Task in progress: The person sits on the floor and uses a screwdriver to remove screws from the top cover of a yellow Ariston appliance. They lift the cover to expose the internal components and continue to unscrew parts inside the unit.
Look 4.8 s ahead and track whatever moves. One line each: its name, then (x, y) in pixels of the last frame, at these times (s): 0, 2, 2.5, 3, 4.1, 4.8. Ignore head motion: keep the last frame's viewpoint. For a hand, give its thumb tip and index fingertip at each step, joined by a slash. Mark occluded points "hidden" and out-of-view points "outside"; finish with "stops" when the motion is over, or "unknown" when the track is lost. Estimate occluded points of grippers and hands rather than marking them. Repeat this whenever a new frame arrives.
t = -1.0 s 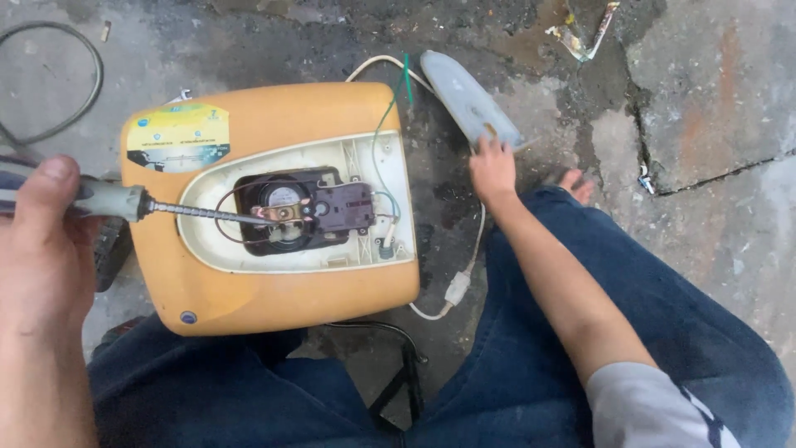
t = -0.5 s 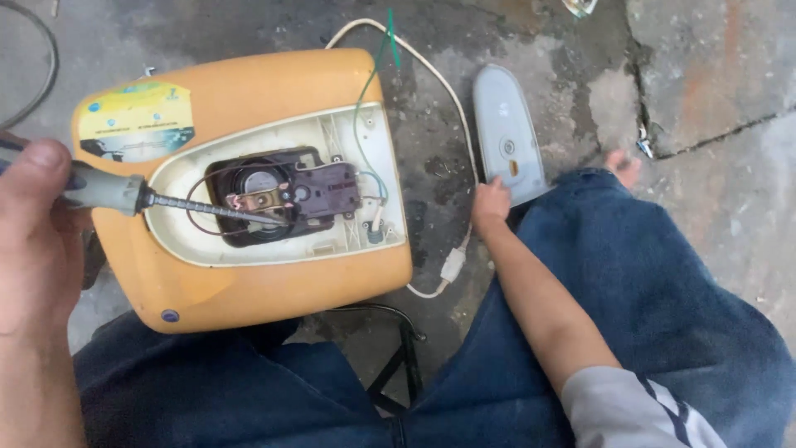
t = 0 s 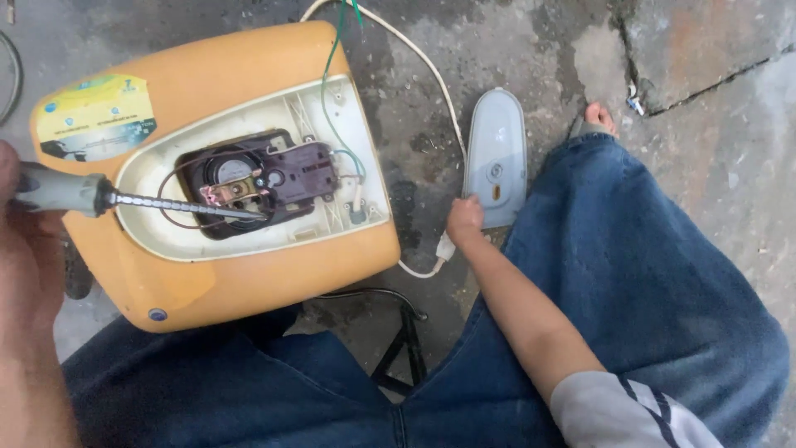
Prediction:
gray and navy handled screwdriver: (106, 197) hidden hidden hidden (244, 175) (236, 170)
gray-white plastic cover: (496, 158) (477, 172) (494, 170) (495, 167) (499, 173) (499, 173)
right hand: (461, 213)/(461, 210) (499, 184)/(501, 183) (467, 206)/(466, 194) (468, 186)/(474, 176) (441, 171)/(441, 171) (455, 147)/(456, 140)

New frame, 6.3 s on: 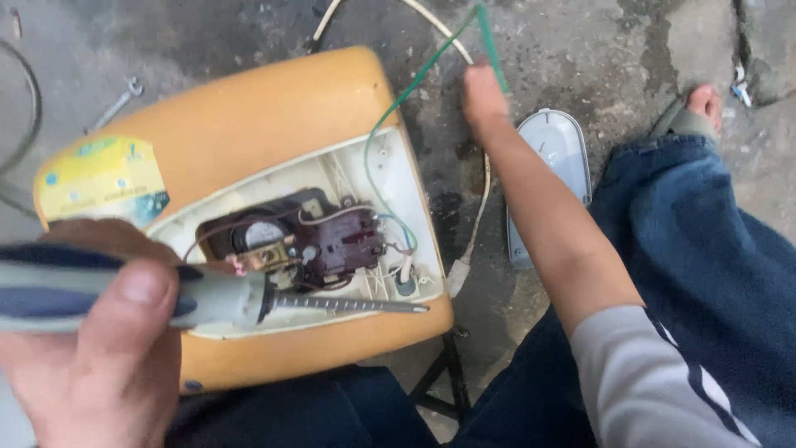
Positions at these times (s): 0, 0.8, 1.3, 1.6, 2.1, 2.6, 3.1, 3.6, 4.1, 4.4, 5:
gray and navy handled screwdriver: (243, 300) (2, 399) (121, 391) (128, 388) (132, 378) (130, 392) (156, 396) (171, 390) (240, 263) (233, 253) (289, 208)
left hand: (151, 281)/(147, 259) (3, 385)/outside (180, 393)/(116, 385) (183, 387)/(116, 384) (193, 379)/(123, 378) (196, 390)/(123, 391) (215, 403)/(146, 396) (219, 400)/(154, 384) (276, 296)/(258, 249) (277, 278)/(262, 276) (308, 244)/(286, 215)
right hand: (475, 83)/(473, 79) (522, 209)/(524, 193) (365, 305)/(330, 267) (365, 293)/(336, 265) (363, 281)/(334, 250) (360, 285)/(330, 254) (359, 291)/(334, 256) (359, 290)/(340, 255) (357, 277)/(346, 242) (356, 276)/(347, 245) (344, 298)/(334, 239)

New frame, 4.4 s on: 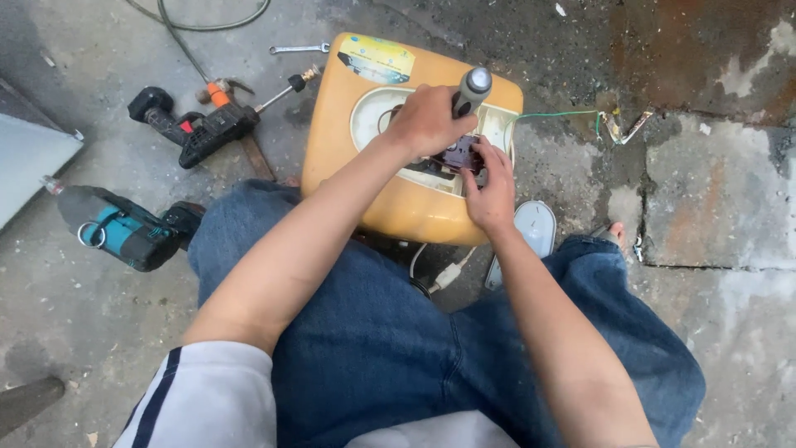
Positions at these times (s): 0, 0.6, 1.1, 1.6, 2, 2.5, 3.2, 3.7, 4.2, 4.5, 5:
gray and navy handled screwdriver: (469, 97) (478, 107) (470, 101) (457, 103) (442, 103) (445, 108) (450, 106) (451, 105) (450, 95) (452, 101) (461, 98)
left hand: (480, 115)/(453, 123) (480, 123)/(457, 119) (457, 131)/(464, 111) (455, 127)/(457, 106) (440, 129)/(451, 113) (452, 132)/(451, 111) (451, 129)/(446, 116) (450, 126)/(446, 111) (444, 124)/(458, 97) (459, 126)/(450, 107) (461, 127)/(462, 96)
right hand: (462, 171)/(473, 148) (481, 153)/(495, 125) (477, 74)/(494, 71) (469, 70)/(494, 91) (439, 90)/(468, 67) (446, 93)/(478, 110) (459, 89)/(482, 78) (465, 108)/(454, 96) (452, 84)/(476, 83) (484, 102)/(442, 87) (470, 80)/(494, 78)

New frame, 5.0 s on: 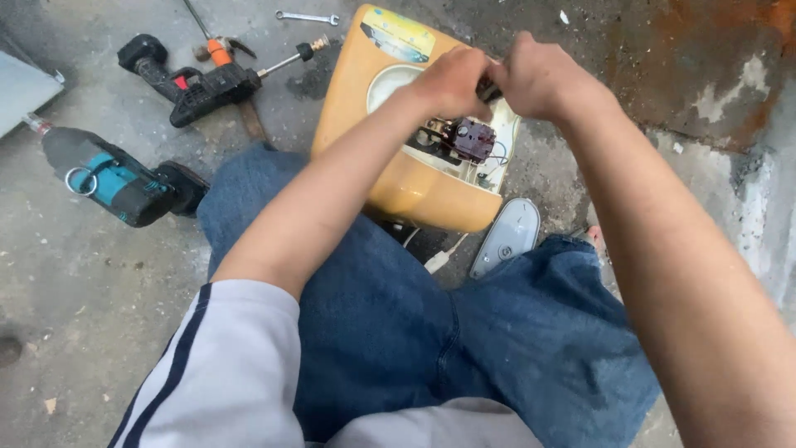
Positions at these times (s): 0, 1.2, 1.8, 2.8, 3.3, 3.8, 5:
left hand: (483, 117)/(487, 87) (458, 112)/(472, 103) (454, 109)/(488, 94) (467, 112)/(474, 89) (484, 115)/(497, 89) (479, 114)/(488, 87) (484, 106)/(486, 77)
right hand: (501, 70)/(523, 71) (506, 85)/(491, 77) (493, 93)/(528, 96) (490, 91)/(506, 91) unknown

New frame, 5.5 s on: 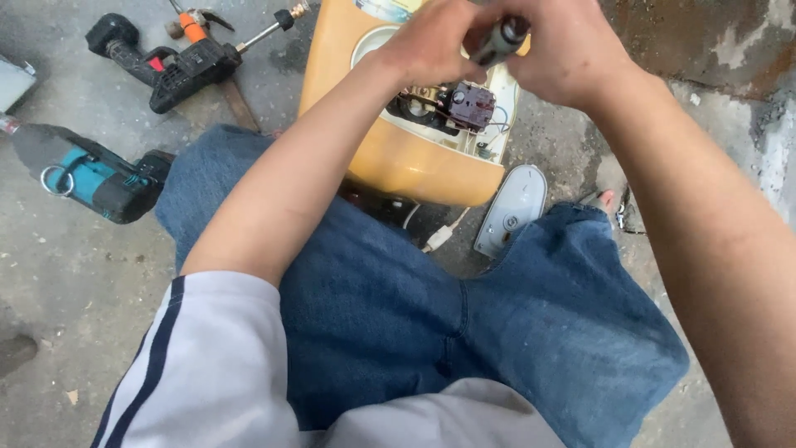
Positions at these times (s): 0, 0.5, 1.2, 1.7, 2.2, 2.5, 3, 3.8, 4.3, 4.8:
gray and navy handled screwdriver: (494, 50) (487, 49) (467, 43) (460, 37) (464, 40) (468, 21) (462, 11) (459, 7) (505, 81) (506, 278)
small black bracket: hidden hidden hidden hidden hidden hidden (451, 94) (456, 91) (565, 163) (600, 331)
left hand: (474, 81)/(499, 29) (465, 71)/(477, 58) (464, 76)/(464, 38) (461, 73)/(459, 37) (457, 67)/(452, 48) (468, 49)/(445, 15) (466, 34)/(448, 17) (472, 17)/(445, 4) (505, 65)/(489, 66) (476, 276)/(482, 270)
right hand: (526, 64)/(476, 32) (532, 57)/(485, 33) (467, 28)/outside (468, 32)/outside (494, 44)/(457, 1) (472, 85)/(472, 55) (445, 107)/(452, 81) (467, 101)/(465, 86) (577, 155)/(575, 150) (623, 313)/(616, 313)

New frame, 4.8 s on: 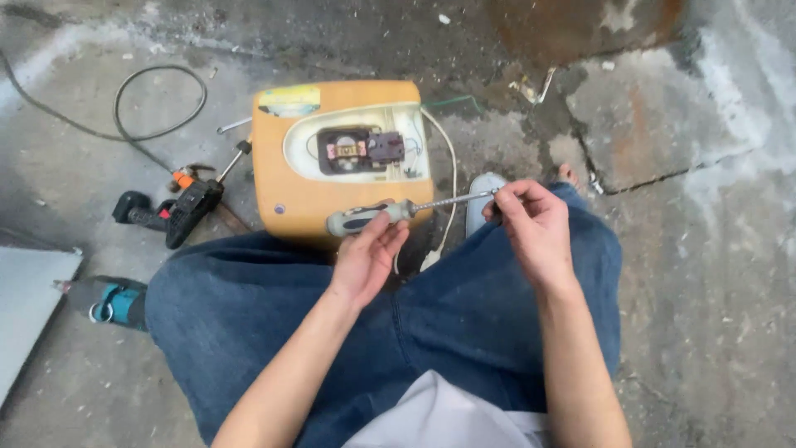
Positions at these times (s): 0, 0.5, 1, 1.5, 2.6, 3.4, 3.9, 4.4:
gray and navy handled screwdriver: (408, 209) (413, 223) (404, 227) (384, 214) (275, 190) (304, 131) (282, 134) (249, 130)
small black bracket: (494, 215) (498, 237) (500, 245) (493, 232) hidden (474, 201) (468, 202) (486, 174)
small metal screw: (495, 192) (495, 210) (476, 231) (470, 223) (499, 212) (462, 214) (462, 214) hidden
left hand: (384, 216)/(388, 211) (388, 227)/(392, 223) (386, 215)/(387, 227) (365, 199)/(364, 199) (271, 176)/(274, 179) (296, 121)/(299, 122) (277, 131)/(275, 125) (239, 122)/(248, 124)
right hand: (500, 193)/(499, 196) (497, 211)/(495, 215) (477, 234)/(476, 231) (475, 228)/(470, 224) (502, 210)/(507, 211) (470, 195)/(470, 194) (470, 192)/(473, 188) (511, 137)/(517, 143)

